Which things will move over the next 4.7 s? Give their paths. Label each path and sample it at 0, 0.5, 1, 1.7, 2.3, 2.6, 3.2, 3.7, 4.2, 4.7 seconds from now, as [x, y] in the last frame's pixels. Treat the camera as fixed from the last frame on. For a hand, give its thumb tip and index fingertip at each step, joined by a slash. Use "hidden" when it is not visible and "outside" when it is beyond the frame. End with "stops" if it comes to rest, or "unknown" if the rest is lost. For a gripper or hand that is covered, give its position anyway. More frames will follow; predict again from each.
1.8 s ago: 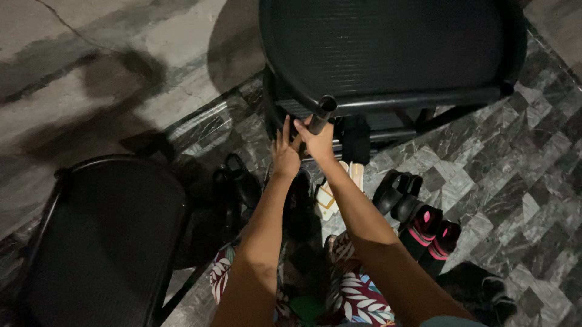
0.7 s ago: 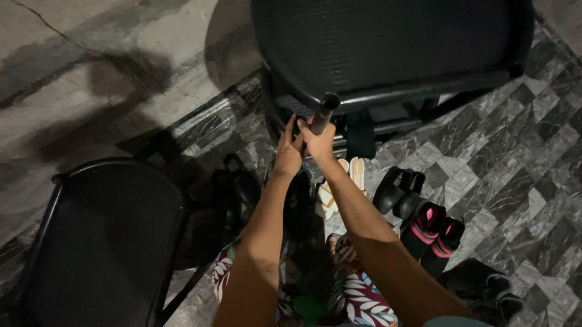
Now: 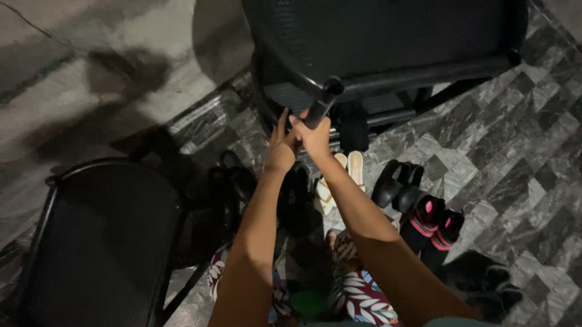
black plastic rack shelf with legs: [384, 18] [383, 19] [383, 19] outside outside outside outside stops
left hand: [299, 141]/[301, 117] [308, 155]/[290, 121] [370, 155]/[367, 146] [390, 116]/[402, 101] [388, 111]/[402, 96] [395, 118]/[403, 97] [316, 115]/[321, 113] [248, 97]/[259, 93] [228, 81]/[240, 78] [257, 81]/[246, 72]
right hand: [292, 116]/[299, 122] [304, 130]/[311, 112] [415, 95]/[417, 99] [418, 80]/[421, 86] [428, 65]/[430, 78] [430, 68]/[431, 78] [473, 66]/[489, 75] [383, 111]/[388, 116] [303, 122]/[311, 126] [260, 50]/[268, 43]

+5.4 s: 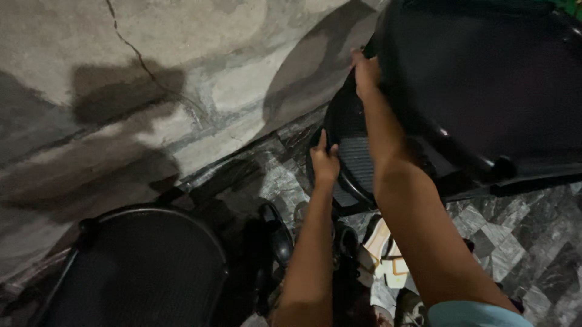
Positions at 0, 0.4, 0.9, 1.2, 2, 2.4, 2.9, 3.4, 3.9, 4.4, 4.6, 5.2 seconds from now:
black plastic rack shelf with legs: [486, 82] [495, 86] [499, 90] [500, 104] [500, 104] [500, 104] [500, 104] [500, 112] [510, 111] [510, 120] [512, 107] [512, 107]
left hand: [336, 146]/[323, 128] [336, 145]/[322, 130] [333, 148]/[322, 132] [336, 145]/[322, 130] [354, 116]/[351, 100] [424, 135]/[393, 99] [448, 150]/[387, 112] [421, 145]/[376, 118] [409, 114]/[370, 90] [375, 114]/[352, 94] [414, 167]/[381, 127] [494, 204]/[494, 199]
right hand: [354, 51]/[364, 51] [357, 67]/[368, 68] [347, 87]/[361, 84] [334, 122]/[339, 105] [453, 195]/[460, 174] outside outside outside outside outside outside [578, 180]/[574, 171]

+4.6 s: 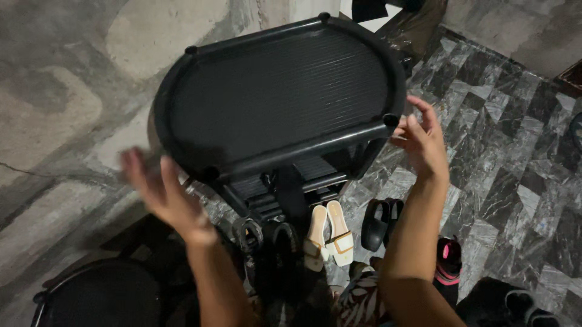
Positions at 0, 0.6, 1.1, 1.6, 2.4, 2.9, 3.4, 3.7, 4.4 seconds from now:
black plastic rack shelf with legs: [280, 96] [280, 96] [280, 96] [261, 61] [258, 62] [260, 70] [263, 62] stops
left hand: [161, 174]/[137, 155] [321, 158]/[322, 153] [329, 167]/[324, 163] [324, 167]/[311, 155] [302, 187]/[303, 183] [305, 185]/[308, 172] [303, 183]/[304, 171] [304, 181]/[305, 169] [308, 177]/[308, 166]
right hand: [408, 117]/[410, 99] [390, 107]/[387, 101] [337, 67]/[332, 63] [332, 72]/[322, 71] [336, 85]/[319, 87] [333, 82]/[316, 85] [338, 65]/[320, 69] [335, 65]/[317, 70] [332, 59]/[314, 64]

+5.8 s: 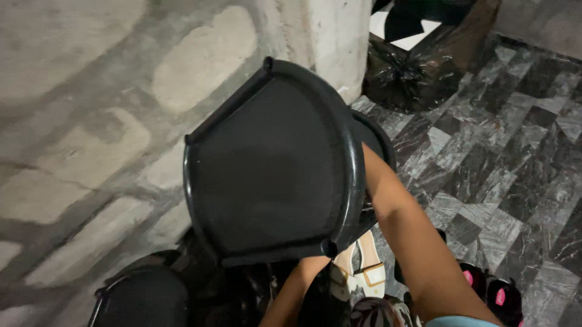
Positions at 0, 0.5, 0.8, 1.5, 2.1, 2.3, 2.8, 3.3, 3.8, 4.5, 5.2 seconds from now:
black plastic rack shelf with legs: [271, 163] [269, 151] [263, 149] [227, 153] [122, 210] [97, 237] [75, 279] outside outside outside outside
black plastic leg tube: hidden hidden hidden hidden hidden hidden [268, 150] [256, 150] [142, 155] [34, 223] [100, 210]
left hand: [340, 238]/[336, 224] [258, 273]/[255, 269] [196, 264]/[159, 261] [143, 282]/[136, 283] outside outside outside outside outside outside outside
right hand: [331, 110]/[315, 114] [328, 118]/[312, 121] [321, 124]/[305, 126] [298, 110]/[284, 113] [214, 121]/[200, 120] [247, 124]/[247, 118] [278, 156]/[279, 143] [271, 148]/[275, 135] [149, 189]/[153, 188] outside [92, 227]/[117, 216]

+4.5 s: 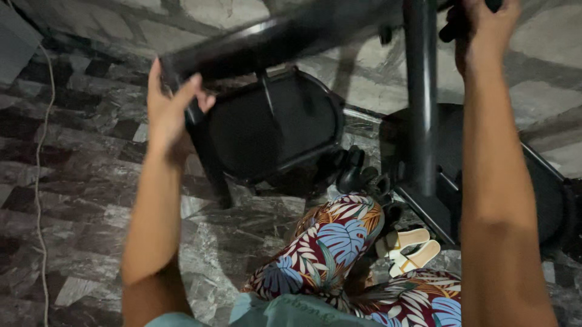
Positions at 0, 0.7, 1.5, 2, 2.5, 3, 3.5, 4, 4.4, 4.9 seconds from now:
black plastic rack shelf with legs: [309, 32] [287, 85] [269, 120] [271, 130] [261, 125] [260, 130] stops
black plastic leg tube: [466, 20] [406, 45] [354, 76] [355, 83] [351, 86] [342, 137] [341, 144] [340, 148] [345, 145] [353, 152]
left hand: [197, 82]/[166, 57] [184, 35]/[198, 37] [191, 76]/[195, 75] [207, 93]/[203, 96] [223, 102]/[212, 96] [199, 107]/[209, 95] [309, 178]/[306, 154] [323, 172]/[321, 154] stops
right hand: outside [390, 45]/[395, 59] [344, 89]/[350, 92] [346, 102]/[349, 99] [339, 110]/[342, 103] [324, 158]/[326, 147] [331, 162]/[328, 150] [327, 164]/[326, 154] [334, 165]/[328, 157] [377, 157]/[372, 144]

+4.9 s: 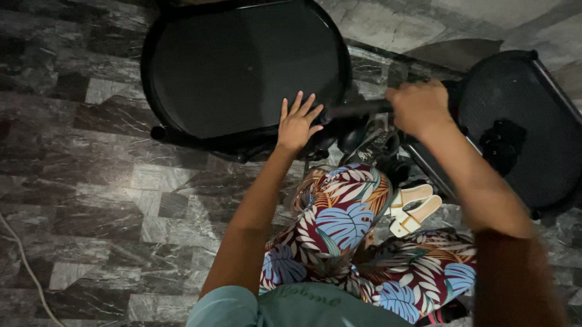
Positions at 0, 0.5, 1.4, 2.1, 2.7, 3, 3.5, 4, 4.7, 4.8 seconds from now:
black plastic leg tube: [366, 108] [346, 103] hidden [381, 124] stops
black cloth: [502, 145] [502, 145] [502, 145] [502, 145] [499, 167] [500, 171] [572, 189] [509, 174] [538, 169] [537, 164]
left hand: [321, 129]/[322, 106] [320, 130]/[320, 106] [311, 117]/[308, 97] [416, 155]/[414, 159] [463, 146]/[460, 145] [456, 149]/[453, 148] [435, 134]/[432, 129] [434, 126]/[425, 121] [450, 129]/[437, 116] [451, 128]/[440, 115]
right hand: [394, 115]/[389, 99] [346, 113]/[351, 106] [317, 124]/[311, 103] [427, 160]/[427, 152] [478, 184]/[493, 176] [495, 186]/[503, 183] outside [473, 163]/[483, 156] [499, 163]/[513, 153] [493, 160]/[507, 150]

